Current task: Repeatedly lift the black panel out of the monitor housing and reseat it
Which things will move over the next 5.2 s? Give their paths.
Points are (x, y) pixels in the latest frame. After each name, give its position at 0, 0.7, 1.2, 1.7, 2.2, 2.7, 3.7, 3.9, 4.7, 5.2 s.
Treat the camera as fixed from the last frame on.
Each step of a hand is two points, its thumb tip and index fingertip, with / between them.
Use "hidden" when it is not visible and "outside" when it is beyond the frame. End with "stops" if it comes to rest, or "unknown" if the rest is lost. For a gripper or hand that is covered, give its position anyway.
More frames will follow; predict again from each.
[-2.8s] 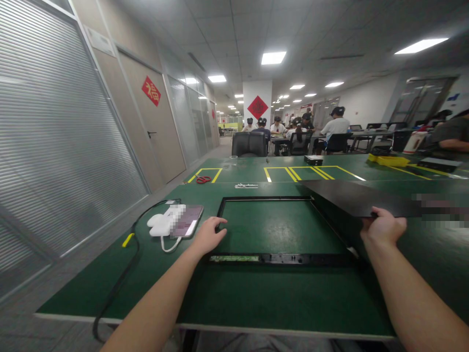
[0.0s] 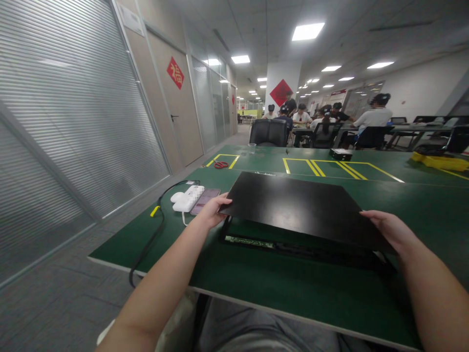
flat black display panel: (295, 203) (286, 208) (290, 213) stops
left hand: (233, 204)/(237, 195) (231, 208)/(233, 198) (240, 218)/(239, 207) (239, 219)/(240, 211) (238, 219)/(239, 215) (237, 218)/(237, 210) (239, 212)/(235, 210) (239, 213)/(235, 210) (230, 213)/(231, 211) (228, 211)/(234, 210)

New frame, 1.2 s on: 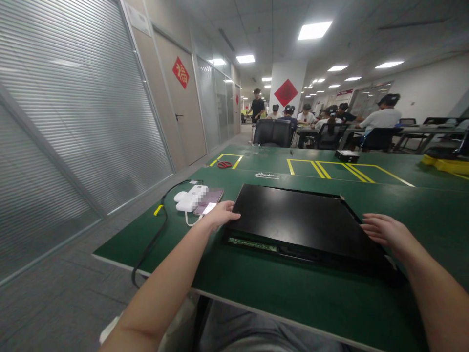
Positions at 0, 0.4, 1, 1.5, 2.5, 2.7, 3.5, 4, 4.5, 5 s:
left hand: (243, 219)/(242, 208) (242, 220)/(243, 212) (241, 220)/(242, 216) (241, 219)/(240, 210) (242, 213)/(238, 211) (243, 214)/(238, 211) (234, 214)/(234, 211) (232, 211)/(237, 211) (242, 207)/(240, 200) (247, 204)/(237, 196)
right hand: (363, 221)/(363, 217) (363, 221)/(363, 215) (349, 221)/(350, 217) (346, 224)/(343, 220) (347, 225)/(347, 224) (346, 226)/(346, 224) (368, 225)/(367, 225) (372, 238)/(364, 227) (375, 238)/(367, 228) (371, 235)/(367, 228)

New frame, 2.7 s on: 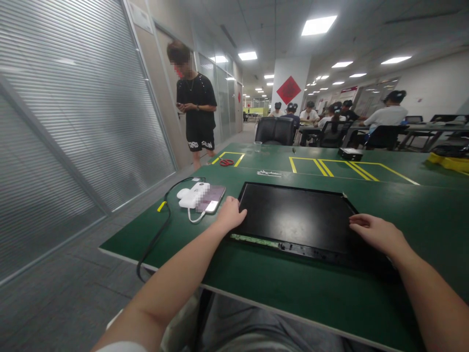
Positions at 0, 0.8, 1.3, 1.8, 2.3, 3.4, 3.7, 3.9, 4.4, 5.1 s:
flat black display panel: (297, 215) (296, 215) (296, 213) (301, 209) (302, 209) (302, 208) (302, 208) (302, 208) (308, 204) (323, 197)
left hand: (245, 211)/(240, 208) (236, 211)/(236, 208) (234, 208)/(239, 208) (244, 204)/(242, 197) (249, 201)/(239, 194) (251, 206)/(253, 193) (252, 207)/(254, 193) (252, 206)/(254, 193) (253, 205)/(253, 185) (250, 202)/(249, 186)
right hand: (349, 224)/(349, 222) (371, 223)/(370, 223) (375, 235)/(366, 225) (378, 236)/(370, 226) (374, 233)/(370, 226) (374, 232)/(367, 225) (371, 230)/(366, 224) (362, 220)/(368, 221) (369, 212)/(373, 223) unknown

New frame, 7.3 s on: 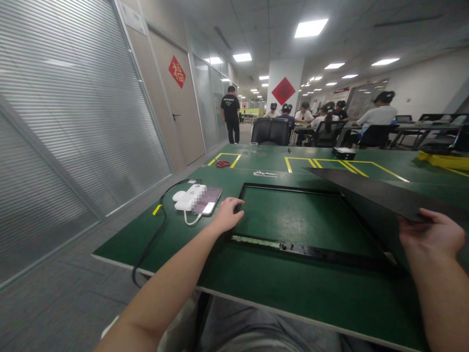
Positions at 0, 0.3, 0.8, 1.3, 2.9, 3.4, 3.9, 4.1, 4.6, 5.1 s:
flat black display panel: (381, 193) (349, 188) (318, 195) (293, 197) hidden (293, 213) (295, 213) (295, 214) stops
left hand: (241, 213)/(244, 205) (242, 199)/(242, 196) (235, 193)/(239, 193) (230, 194)/(234, 184) unknown
right hand: (416, 213)/(428, 210) (414, 211)/(428, 212) (398, 208)/(391, 198) (366, 212)/(355, 203) unknown

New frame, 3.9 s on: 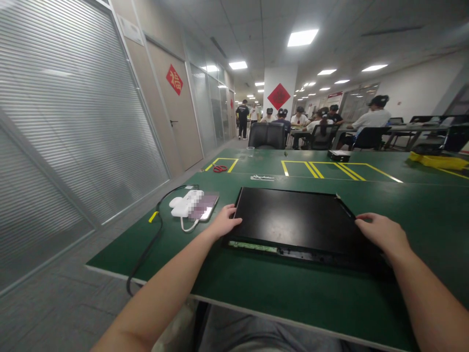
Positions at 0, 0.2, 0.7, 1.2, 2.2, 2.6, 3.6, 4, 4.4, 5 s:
flat black display panel: (292, 217) (292, 217) (291, 218) (293, 221) (293, 212) (293, 211) (291, 215) (290, 214) (290, 211) (300, 203)
left hand: (240, 221)/(243, 214) (240, 223)/(242, 215) (241, 222)/(243, 210) (234, 219)/(234, 214) (235, 205)/(234, 198) (238, 207)/(231, 197) (245, 214)/(242, 208) (244, 212)/(241, 206) (243, 207)/(242, 200) (240, 204)/(239, 193)
right hand: (358, 220)/(358, 220) (358, 220)/(357, 221) (357, 219)/(356, 220) (365, 221)/(364, 224) (363, 230)/(358, 225) (359, 227)/(356, 226) (355, 225)/(354, 224) (353, 224)/(351, 223) (351, 218)/(353, 219) unknown

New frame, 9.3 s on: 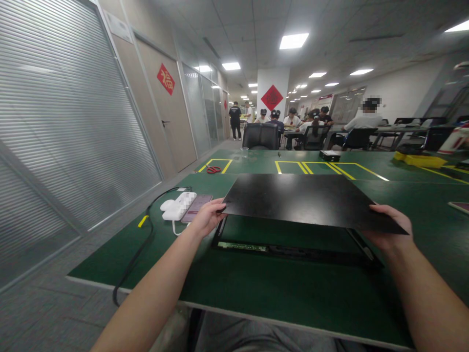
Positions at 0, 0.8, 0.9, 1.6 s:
flat black display panel: (302, 198) (275, 202) (275, 202) (281, 209)
left hand: (227, 207)/(228, 200) (220, 205)/(219, 197) (221, 206)/(220, 198) (224, 218)/(221, 208)
right hand: (367, 210)/(364, 199) (345, 211)/(340, 208) (347, 211)/(343, 208) (351, 209)/(345, 210)

